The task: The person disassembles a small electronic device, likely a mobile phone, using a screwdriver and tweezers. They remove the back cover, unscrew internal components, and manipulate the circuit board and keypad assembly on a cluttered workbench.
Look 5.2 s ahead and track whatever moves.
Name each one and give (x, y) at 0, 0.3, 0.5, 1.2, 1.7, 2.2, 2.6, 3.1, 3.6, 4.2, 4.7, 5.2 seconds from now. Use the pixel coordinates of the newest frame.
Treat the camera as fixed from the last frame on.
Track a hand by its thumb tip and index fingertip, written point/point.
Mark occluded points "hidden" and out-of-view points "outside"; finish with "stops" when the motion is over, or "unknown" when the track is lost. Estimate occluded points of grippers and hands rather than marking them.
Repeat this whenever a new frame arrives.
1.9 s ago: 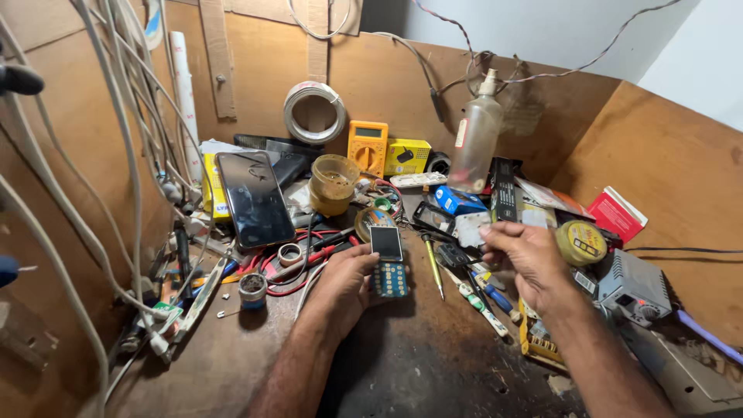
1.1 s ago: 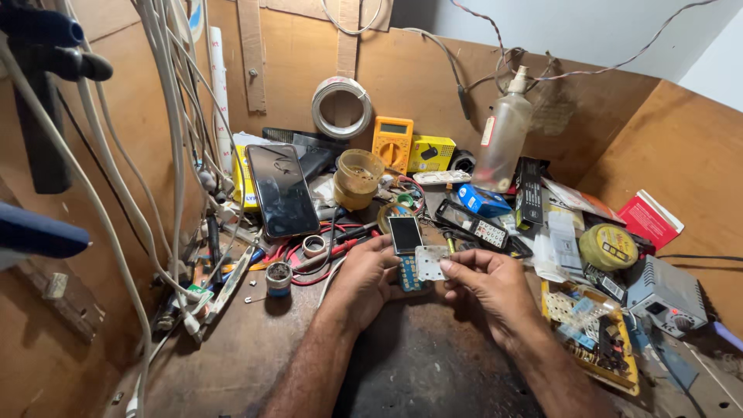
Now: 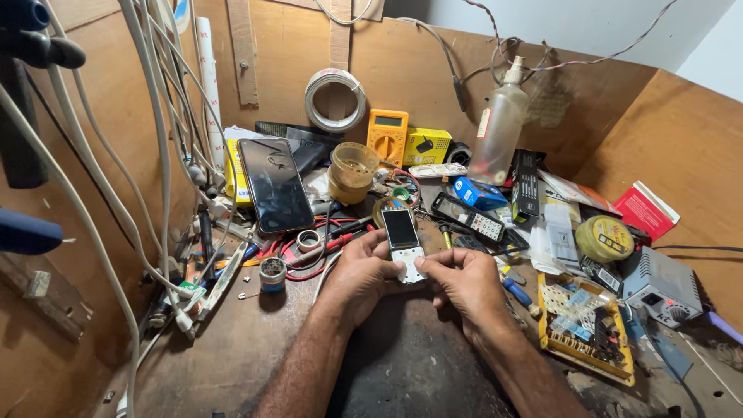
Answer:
phone circuit board with screen: (404, 246) (405, 247) (404, 248) (404, 248) (403, 250) (405, 248) (406, 248) (405, 248) (408, 246) (415, 244) stops
left hand: (400, 268)/(405, 233) (400, 266)/(405, 233) (401, 267)/(405, 234) (399, 267)/(405, 232) (399, 270)/(405, 237) (399, 273)/(405, 235) (403, 272)/(404, 234) (403, 272)/(404, 234) (403, 269)/(405, 233) (413, 258)/(415, 253) (412, 260)/(413, 255) (406, 246)/(406, 250)
right hand: (419, 260)/(424, 265) (418, 262)/(426, 269) (418, 262)/(426, 269) (416, 262)/(424, 268) (414, 262)/(424, 272) (416, 263)/(424, 270) (418, 262)/(424, 269) (417, 262)/(426, 271) (422, 265)/(427, 269) (430, 264)/(432, 268) stops

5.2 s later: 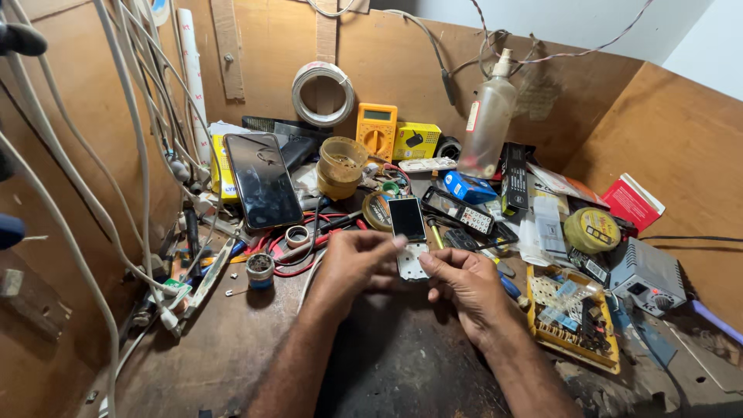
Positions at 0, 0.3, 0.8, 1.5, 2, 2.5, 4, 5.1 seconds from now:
phone circuit board with screen: (410, 239) (402, 248) (401, 248) (404, 242) (404, 240) (405, 239) (414, 233) (429, 232)
left hand: (397, 239)/(397, 244) (384, 226)/(389, 237) (384, 228)/(387, 242) (401, 255)/(398, 255) stops
right hand: (425, 260)/(426, 262) (419, 265)/(419, 267) (418, 264)/(418, 267) (420, 258)/(421, 260) (422, 258)/(420, 259) (422, 257)/(422, 258) (437, 244)/(422, 245) (449, 246)/(416, 237)

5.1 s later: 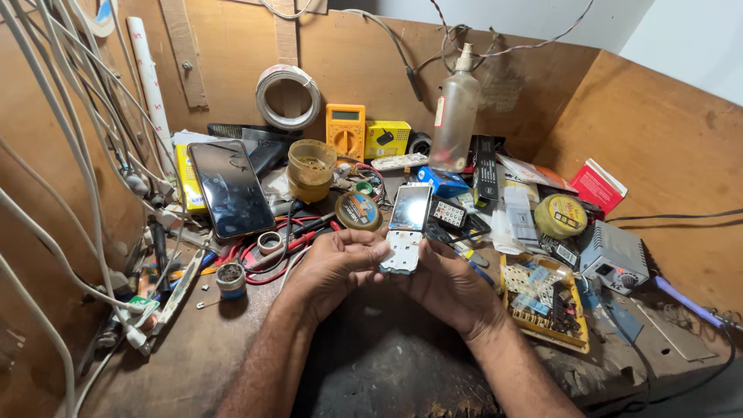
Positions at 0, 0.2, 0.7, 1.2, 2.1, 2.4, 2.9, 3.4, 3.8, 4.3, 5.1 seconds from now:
phone circuit board with screen: (406, 229) (406, 230) (418, 220) (420, 218) (411, 224) (389, 235) (376, 235) (377, 250) (378, 252) (380, 261) (376, 258)
white keypad membrane: (402, 251) (401, 250) (406, 237) (411, 229) (405, 244) (391, 258) (384, 257) (387, 267) (392, 268) (394, 275) hidden
left hand: (382, 247)/(382, 242) (383, 246)/(380, 240) (378, 228)/(376, 221) (406, 249)/(409, 233) (380, 217)/(386, 209) (382, 238)/(384, 238) (375, 234)/(369, 234) (364, 237)/(358, 241) (365, 241)/(358, 246) (342, 224)/(335, 233) (443, 247)/(430, 228)
right hand: (426, 241)/(394, 234) (424, 239)/(394, 233) (425, 235)/(406, 222) (425, 237)/(415, 228) (425, 237)/(399, 225) (412, 246)/(382, 240) (393, 250)/(384, 251) (395, 259)/(387, 261) (373, 287)/(398, 254) (379, 292)/(400, 265) (378, 287)/(397, 268)

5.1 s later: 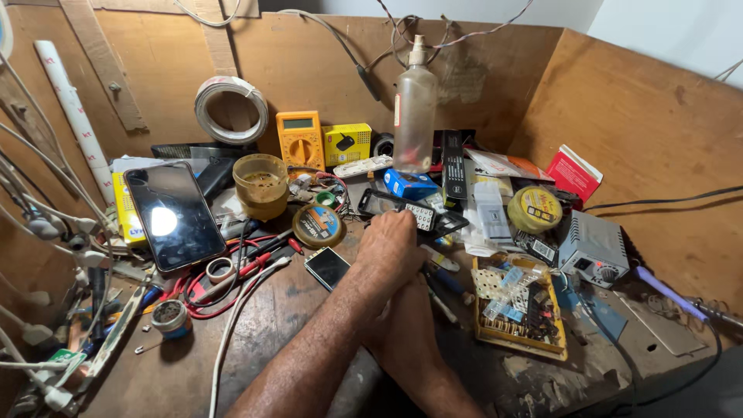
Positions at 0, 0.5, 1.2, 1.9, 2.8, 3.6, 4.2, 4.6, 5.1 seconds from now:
phone circuit board with screen: (339, 279) (336, 275) (347, 281) (367, 257) (377, 244) (359, 257) (365, 248) (363, 258) (360, 266)
white keypad membrane: hidden hidden (360, 291) (383, 269) hidden (381, 265) (380, 264) (379, 264) (381, 276)
black phone housing frame: (446, 224) (439, 224) (366, 207) (283, 262) (356, 280) (361, 276) stops
left hand: (419, 254)/(405, 235) (419, 246)/(403, 210) (386, 212)/(373, 188) (239, 259)/(246, 250) (310, 240)/(311, 227) (348, 281)/(321, 230) (333, 264)/(317, 227) (326, 261)/(314, 224) (320, 262)/(315, 225)
right hand: (343, 310)/(364, 287) (347, 312)/(370, 271) (343, 308)/(364, 277) (370, 282)/(393, 259) (411, 253)/(409, 259) (389, 271)/(388, 272) (394, 264)/(390, 263) (382, 274)/(386, 267) (374, 294)/(389, 262)

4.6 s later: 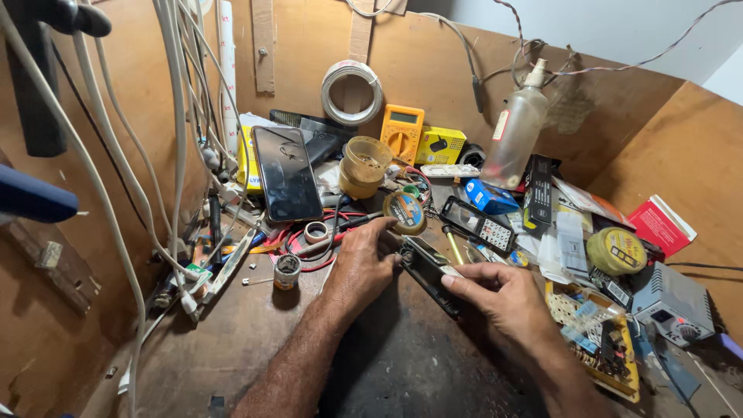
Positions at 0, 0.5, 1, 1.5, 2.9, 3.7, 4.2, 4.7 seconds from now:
phone circuit board with screen: (439, 264) (434, 270) (433, 272) (431, 273) (426, 280) (420, 270) stops
white keypad membrane: (452, 273) (452, 284) (451, 286) (448, 288) (441, 294) (437, 283) stops
black phone housing frame: (434, 282) (432, 280) (431, 280) (429, 281) (424, 290) (417, 279) stops
left hand: (399, 257)/(395, 220) (392, 257)/(395, 222) (385, 249)/(395, 222) (384, 246)/(393, 227) (394, 286)/(415, 265) (387, 258)/(395, 231) (417, 286)/(431, 248) (411, 290)/(428, 250)
right hand: (450, 283)/(452, 277) (438, 300)/(456, 274) (434, 301)/(457, 273) (431, 304)/(455, 278) (439, 299)/(456, 270) (424, 303)/(457, 260) (469, 298)/(467, 276) (467, 300)/(464, 280)

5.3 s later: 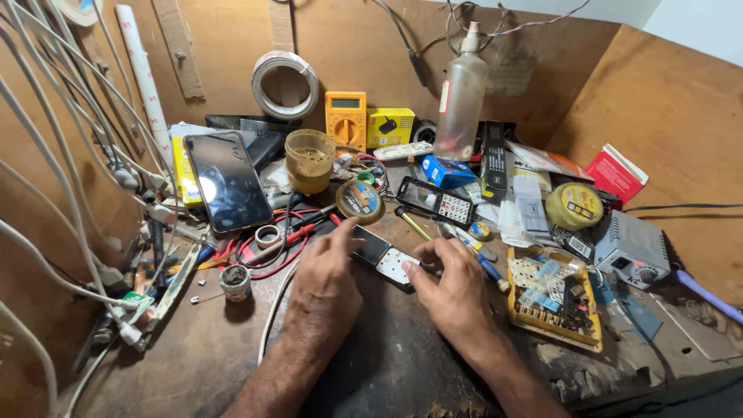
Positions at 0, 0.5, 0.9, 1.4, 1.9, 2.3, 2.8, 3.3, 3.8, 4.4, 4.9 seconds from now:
left hand: (342, 265)/(352, 217) (358, 278)/(369, 236) (337, 267)/(332, 219) (344, 276)/(357, 242) (344, 273)/(359, 242) (345, 272)/(359, 241) (342, 274)/(359, 242) (339, 275)/(360, 240) (380, 287)/(392, 276) (375, 286)/(391, 277) (382, 293)/(392, 279)
right hand: (406, 265)/(419, 258) (402, 266)/(421, 260) (402, 266)/(420, 260) (407, 262)/(424, 262) (418, 254)/(431, 255) stops

